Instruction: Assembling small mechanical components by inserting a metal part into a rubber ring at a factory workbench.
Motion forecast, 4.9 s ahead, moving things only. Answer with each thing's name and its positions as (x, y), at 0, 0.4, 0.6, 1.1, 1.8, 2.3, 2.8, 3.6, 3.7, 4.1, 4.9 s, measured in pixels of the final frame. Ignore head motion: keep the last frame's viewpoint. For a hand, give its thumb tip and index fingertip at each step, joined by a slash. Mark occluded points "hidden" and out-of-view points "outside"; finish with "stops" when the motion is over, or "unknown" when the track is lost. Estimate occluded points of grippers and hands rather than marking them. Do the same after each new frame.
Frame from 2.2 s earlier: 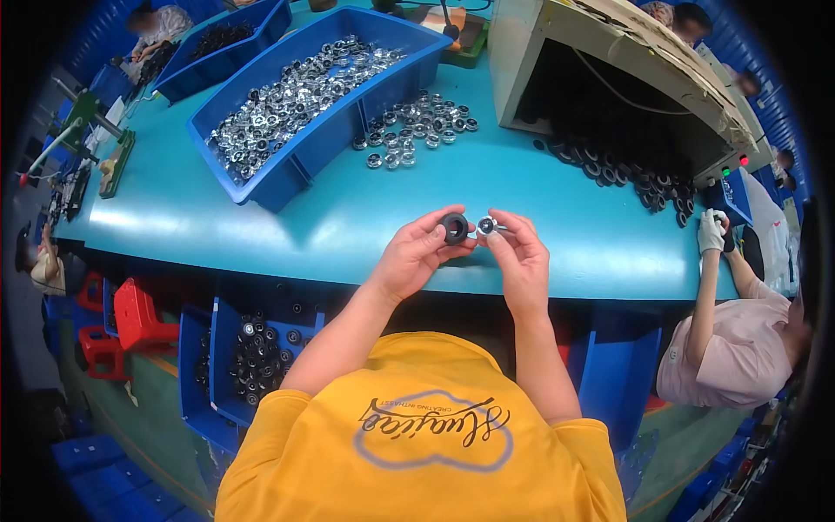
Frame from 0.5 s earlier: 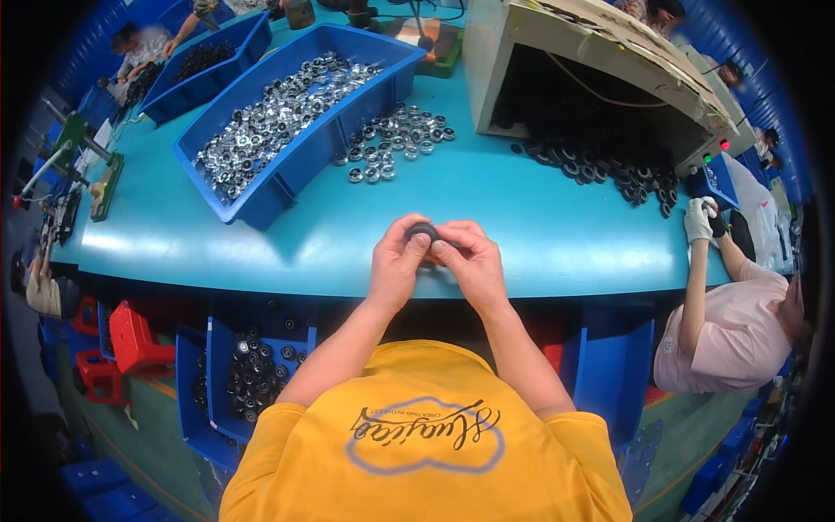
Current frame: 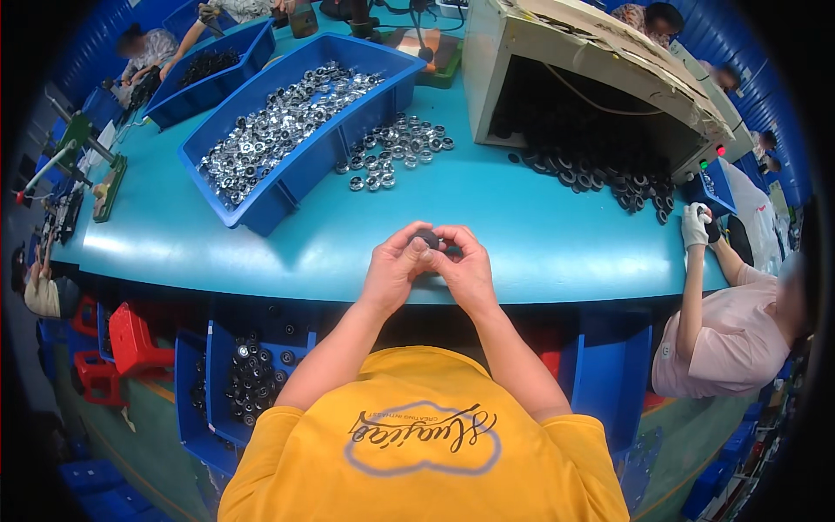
left hand: (419, 240)/(428, 225) (433, 250)/(435, 223) (438, 261)/(439, 226) (441, 262)/(440, 228) (437, 263)/(436, 225) (438, 262)/(437, 225) (442, 263)/(437, 230) (437, 272)/(441, 236) (438, 273)/(441, 237) (429, 258)/(436, 237) (441, 269)/(435, 232)
right hand: (426, 252)/(429, 235) (436, 247)/(438, 231) (438, 245)/(440, 233) (436, 244)/(441, 236) (438, 247)/(442, 236) (449, 238)/(446, 228) (445, 243)/(448, 226) (449, 244)/(434, 235) (451, 246)/(436, 236) (443, 253)/(441, 233) (454, 241)/(443, 233)

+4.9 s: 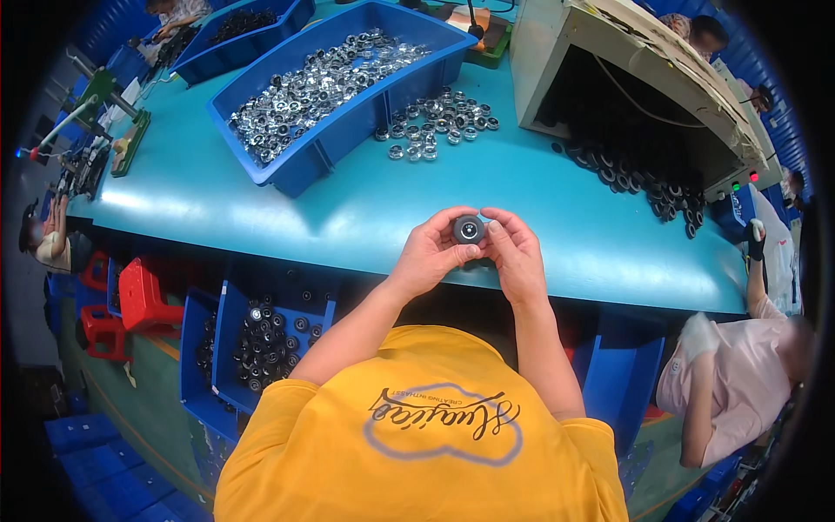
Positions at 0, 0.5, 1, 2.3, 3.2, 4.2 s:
black rubber ring: hidden hidden hidden hidden (580, 152) (459, 232)
left hand: (478, 251)/(475, 212) (481, 255)/(476, 218) (476, 252)/(471, 218) (478, 256)/(468, 228) (402, 270)/(406, 242) (437, 221)/(467, 209)
right hand: (493, 224)/(482, 214) (489, 228)/(481, 218) (475, 246)/(475, 233) (468, 242)/(467, 231) (577, 173)/(582, 162) (460, 255)/(474, 224)

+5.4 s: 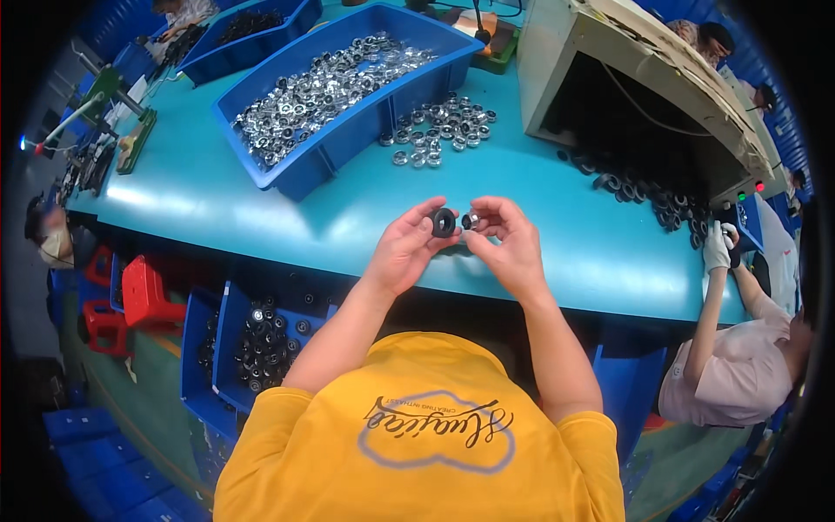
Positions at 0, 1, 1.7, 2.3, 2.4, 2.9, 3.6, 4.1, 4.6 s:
black rubber ring: (444, 222) (439, 231) (460, 240) (480, 237) (481, 238) (482, 235) (474, 234) (480, 222) (470, 222)
shiny metal hub: (471, 221) (439, 237) (459, 248) (486, 239) (485, 241) (483, 233) hidden hidden (471, 222)
left hand: (427, 219)/(443, 200) (443, 235)/(450, 219) (459, 245)/(466, 225) (475, 254)/(483, 218) (476, 253)/(486, 220) (472, 252)/(485, 220) (472, 245)/(482, 215) (468, 237)/(481, 207) (468, 227)/(476, 206)
right hand: (470, 228)/(473, 207) (453, 248)/(460, 219) (459, 252)/(459, 237) (486, 237)/(475, 221) (485, 239)/(477, 221) (480, 234)/(476, 222) (476, 223)/(475, 213) (475, 218)/(476, 208) (485, 221)/(477, 210)

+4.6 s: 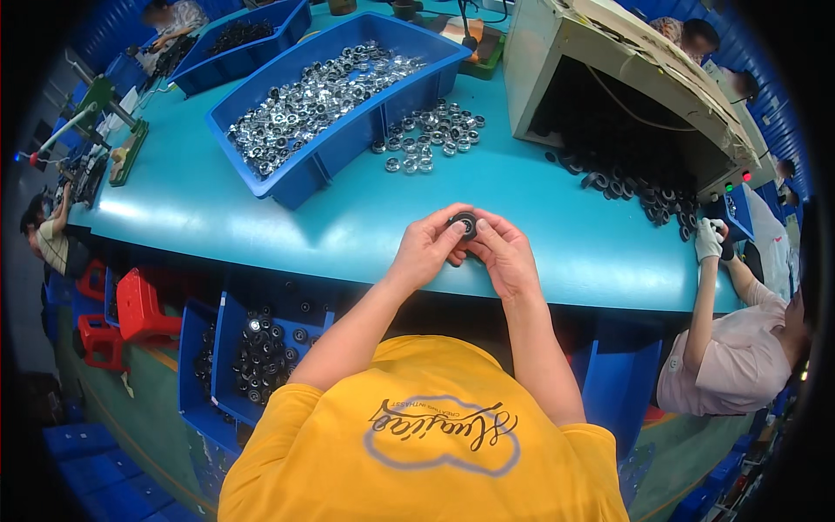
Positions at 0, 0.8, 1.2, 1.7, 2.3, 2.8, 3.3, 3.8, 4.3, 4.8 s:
black rubber ring: (465, 226) (465, 230) (464, 231) (465, 234) (456, 233) (257, 334) hidden hidden hidden hidden
black rubber ring: hidden hidden hidden hidden hidden hidden (450, 223) (432, 214) (429, 208) (452, 218)
left hand: (463, 230)/(470, 210) (473, 249)/(472, 216) (471, 249)/(465, 216) (468, 250)/(465, 220) (463, 254)/(456, 223) (268, 354)/(258, 330) (465, 244)/(467, 205) (446, 230)/(449, 208) (434, 221)/(439, 197) (428, 211)/(455, 196)
right hand: (479, 225)/(471, 214) (483, 227)/(472, 221) (482, 229)/(465, 225) (478, 231)/(462, 229) (486, 229)/(472, 223) (589, 190)/(602, 172) (463, 224)/(463, 202) (436, 184)/(441, 158) (430, 176)/(432, 162) (491, 231)/(491, 210)

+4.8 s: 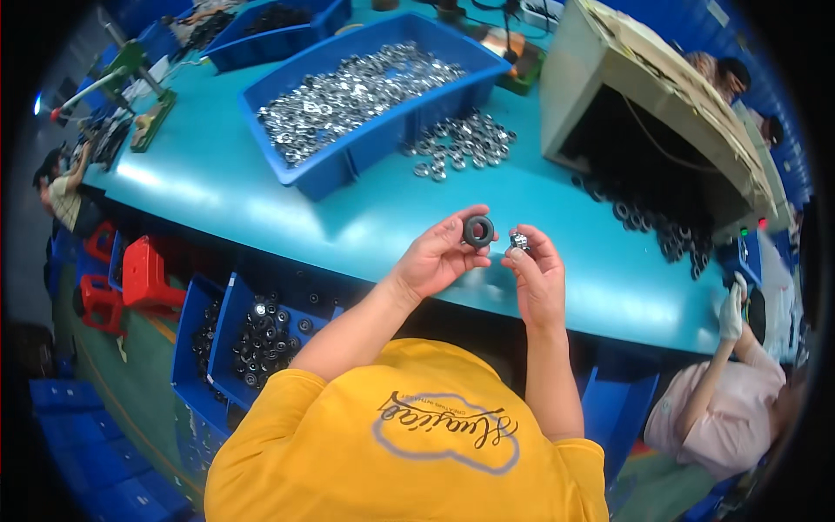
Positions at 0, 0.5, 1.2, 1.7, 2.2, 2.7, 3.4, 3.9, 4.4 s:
black rubber ring: (478, 231) (482, 248) (479, 252) (470, 248) (480, 257) (481, 264) (494, 257) stops
shiny metal hub: (518, 241) (511, 264) (508, 268) (504, 267) (504, 268) (498, 277) (522, 272) (515, 267) (511, 260)
left hand: (455, 221)/(482, 209) (462, 235)/(492, 230) (455, 235)/(479, 236) (454, 228)/(471, 243) (463, 235)/(480, 251) (475, 244)/(491, 253) (485, 242)/(501, 250) (483, 238)/(507, 244) (484, 238)/(506, 245)
right hand: (513, 249)/(516, 228) (506, 277)/(513, 253) (502, 280)/(508, 258) (498, 278)/(504, 257) (498, 279)/(504, 259) (492, 285)/(498, 266) (513, 281)/(522, 265) (508, 278)/(520, 263) (502, 274)/(515, 259)

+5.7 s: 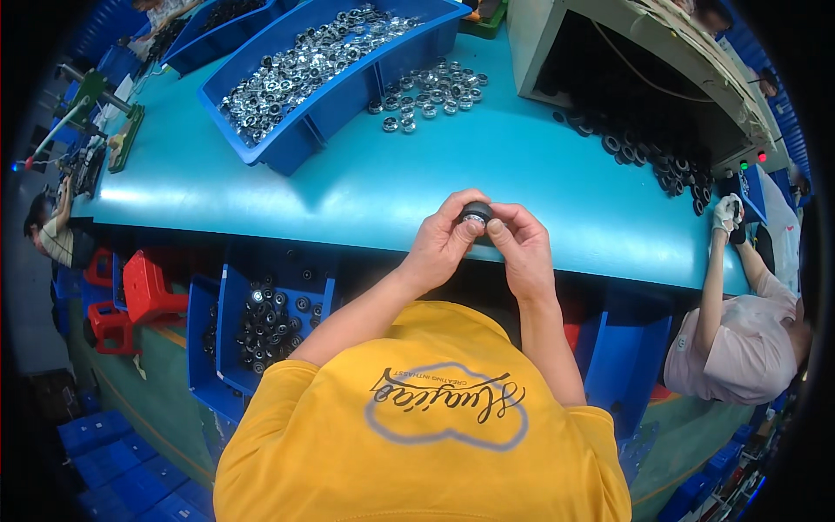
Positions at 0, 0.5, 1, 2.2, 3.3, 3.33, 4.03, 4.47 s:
left hand: (481, 222)/(486, 205) (473, 213)/(482, 201) (481, 226)/(490, 188) (471, 234)/(478, 197) (476, 221)/(478, 185) (476, 218)/(480, 186) (471, 229)/(470, 193) (475, 231)/(480, 192)
right hand: (488, 222)/(486, 207) (478, 226)/(482, 209) (488, 212)/(477, 198) (471, 215)/(468, 206) (483, 201)/(473, 195) (486, 199)/(473, 195) (479, 207)/(472, 198) (480, 213)/(481, 197)

